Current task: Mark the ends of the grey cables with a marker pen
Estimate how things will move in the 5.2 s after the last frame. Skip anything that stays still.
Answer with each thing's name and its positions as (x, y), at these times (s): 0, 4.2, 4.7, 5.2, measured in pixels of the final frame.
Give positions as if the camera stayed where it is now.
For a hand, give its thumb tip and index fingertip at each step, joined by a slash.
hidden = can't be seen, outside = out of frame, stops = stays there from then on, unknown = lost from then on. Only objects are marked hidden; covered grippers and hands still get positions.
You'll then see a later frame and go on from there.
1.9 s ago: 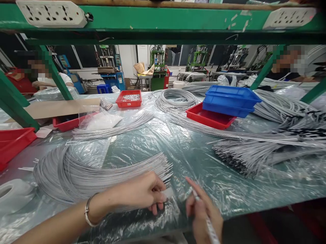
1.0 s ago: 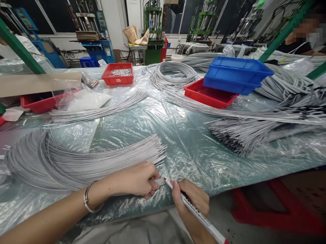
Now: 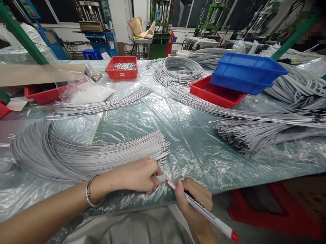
white marker pen with red end: (202, 210) (181, 147) (179, 150) (181, 159)
right hand: (179, 179)/(182, 200) (173, 132)/(165, 133) (171, 133)/(163, 135) (172, 137)/(165, 138)

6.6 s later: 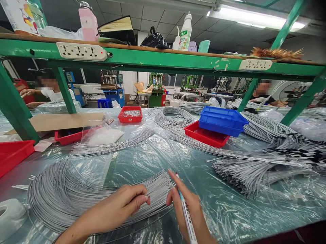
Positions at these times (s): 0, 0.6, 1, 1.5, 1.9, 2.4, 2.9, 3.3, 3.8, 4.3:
white marker pen with red end: (186, 213) (181, 220) (185, 228) (187, 231) (185, 233) (178, 235) (198, 238) outside outside outside
few thin grey cables: (120, 220) (117, 232) (115, 237) (114, 235) (115, 235) (118, 227) (120, 233) outside (119, 238) (118, 240)
left hand: (148, 195)/(145, 207) (156, 195)/(148, 214) (162, 216)/(158, 220) (161, 214)/(158, 219) (160, 215)/(156, 227) (164, 199)/(159, 211) (170, 210)/(165, 228) (173, 230)/(162, 243) (173, 233)/(164, 243) (175, 234)/(163, 243)
right hand: (174, 187)/(169, 169) (162, 200)/(159, 185) (158, 204)/(165, 225) (159, 204)/(167, 223) (159, 200)/(167, 222) (165, 206)/(166, 183) (168, 205)/(170, 222) (207, 214)/(192, 203) (185, 226)/(182, 241) (184, 228)/outside

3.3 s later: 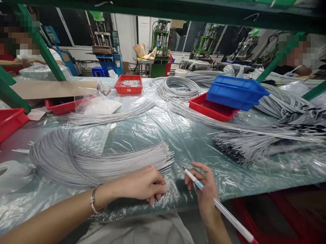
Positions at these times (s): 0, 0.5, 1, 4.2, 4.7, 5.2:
white marker pen with red end: (219, 205) (201, 217) (201, 218) hidden hidden (208, 170)
few thin grey cables: (120, 197) (119, 192) (118, 193) hidden (120, 144) (94, 166)
right hand: (204, 179)/(189, 169) (180, 186)/(176, 196) (178, 186)/(177, 200) unknown

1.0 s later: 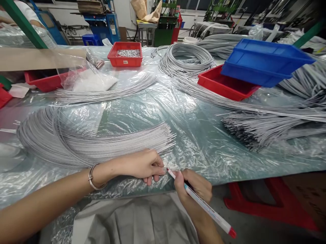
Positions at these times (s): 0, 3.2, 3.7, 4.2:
white marker pen with red end: (201, 203) hidden hidden (215, 155)
few thin grey cables: (112, 176) hidden (114, 125) (75, 151)

